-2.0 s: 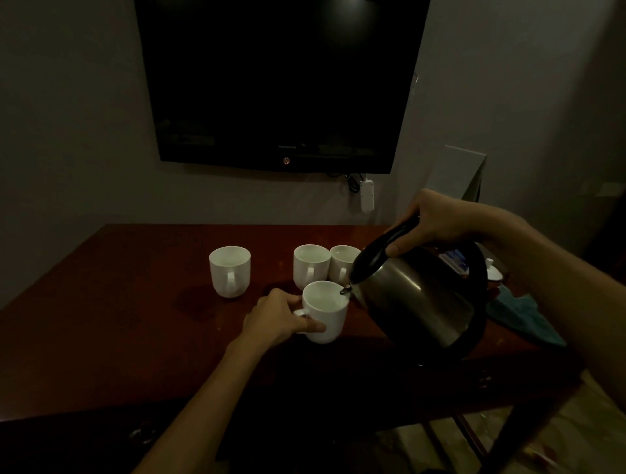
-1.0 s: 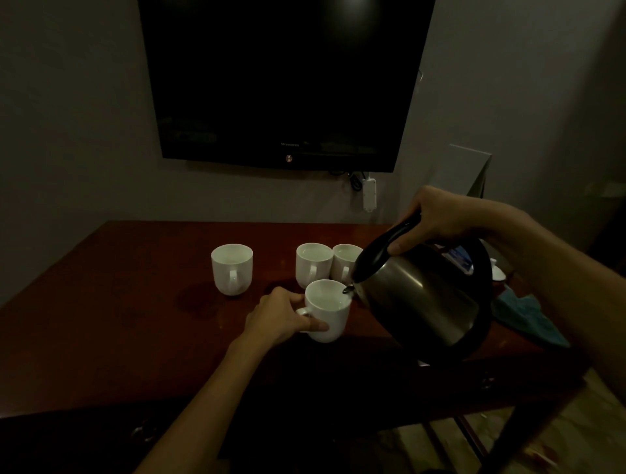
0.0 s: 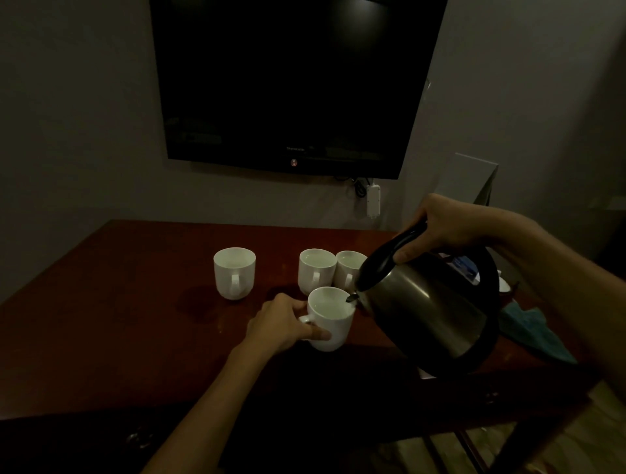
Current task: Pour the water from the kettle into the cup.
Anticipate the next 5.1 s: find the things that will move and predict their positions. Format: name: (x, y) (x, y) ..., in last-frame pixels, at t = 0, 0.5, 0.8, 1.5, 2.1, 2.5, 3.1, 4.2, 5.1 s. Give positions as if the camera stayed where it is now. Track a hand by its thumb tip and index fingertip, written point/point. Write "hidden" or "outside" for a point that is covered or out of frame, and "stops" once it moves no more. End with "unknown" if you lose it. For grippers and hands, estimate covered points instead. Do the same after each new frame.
right hand: (396, 255)/(410, 255) (392, 252)/(407, 253) (391, 252)/(401, 250) (392, 254)/(400, 254) (392, 251)/(402, 252) (392, 251)/(401, 252) (392, 251)/(401, 251) (390, 253)/(402, 254) (389, 251)/(399, 249)

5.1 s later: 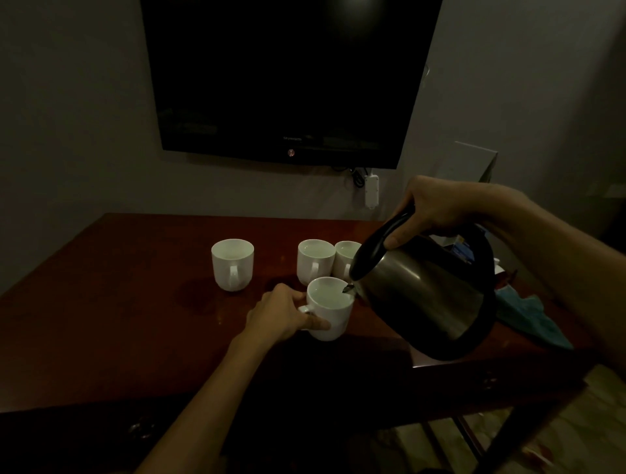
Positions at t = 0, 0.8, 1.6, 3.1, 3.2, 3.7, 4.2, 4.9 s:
steel kettle with black handle: (424, 288) (423, 289) (422, 289) (424, 304) (421, 306) (414, 311) stops
white ceramic mug: (330, 308) (329, 308) (329, 309) (327, 307) (326, 307) (316, 307) (285, 291) (280, 269)
left hand: (328, 325)/(317, 309) (328, 327)/(316, 310) (328, 327)/(315, 309) (329, 324)/(313, 309) (329, 324)/(312, 308) (325, 323)/(294, 310) (297, 302)/(276, 305) (295, 277)/(270, 276)
right hand: (388, 239)/(399, 238) (387, 238)/(398, 237) (386, 241)/(399, 241) (427, 256)/(418, 244) (433, 260)/(423, 246) (445, 288)/(448, 259) (450, 291)/(450, 262) (452, 290)/(454, 262)

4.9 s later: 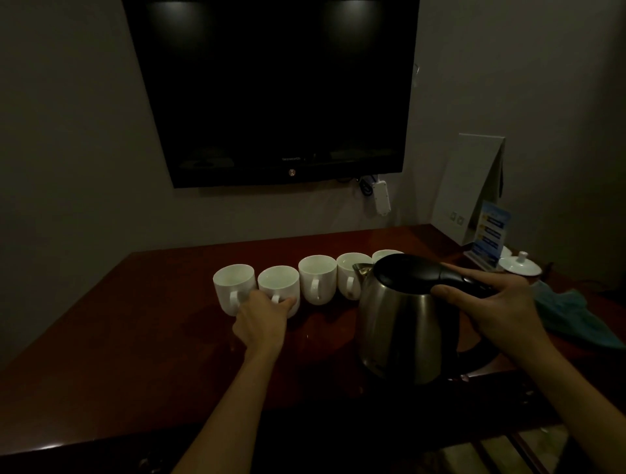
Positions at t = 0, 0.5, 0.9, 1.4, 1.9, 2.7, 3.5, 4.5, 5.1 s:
steel kettle with black handle: (410, 320) (410, 322) (408, 324) (404, 326) (402, 327) (399, 338) (396, 324) (391, 311) (391, 314)
white ceramic mug: (235, 287) (235, 287) (235, 289) (236, 286) (242, 310) (311, 327) stops
left hand: (294, 297)/(270, 298) (295, 291)/(273, 296) (251, 292)/(220, 289) (239, 296)/(203, 290) (242, 315)/(214, 305) (304, 343)/(294, 322) (303, 343)/(298, 324) stops
right hand: (445, 296)/(445, 265) (443, 296)/(441, 264) (439, 294)/(439, 263) (430, 293)/(433, 270) (430, 292)/(433, 273) (395, 280)/(394, 271) (352, 271)/(373, 265) (336, 266)/(352, 255) (331, 273)/(351, 255)

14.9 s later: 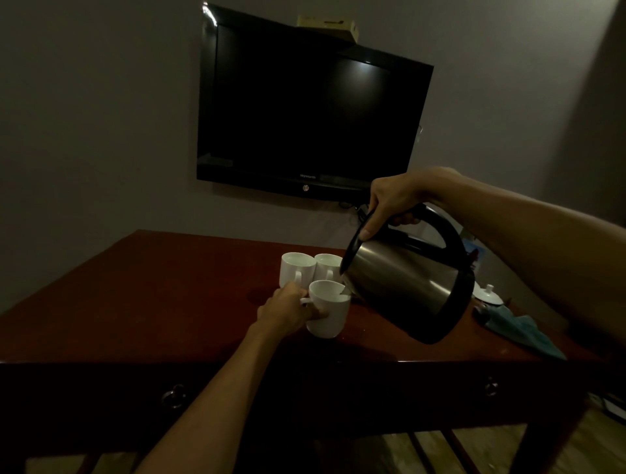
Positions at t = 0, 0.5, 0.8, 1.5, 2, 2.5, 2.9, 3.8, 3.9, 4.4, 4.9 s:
steel kettle with black handle: (407, 278) (406, 277) (406, 276) (406, 276) (405, 274) (406, 274) (403, 270) stops
right hand: (365, 236)/(384, 229) (363, 235)/(381, 230) (363, 235)/(381, 229) (363, 236)/(379, 229) (361, 235)/(376, 229) (363, 237)/(375, 232) (365, 238)/(372, 232) stops

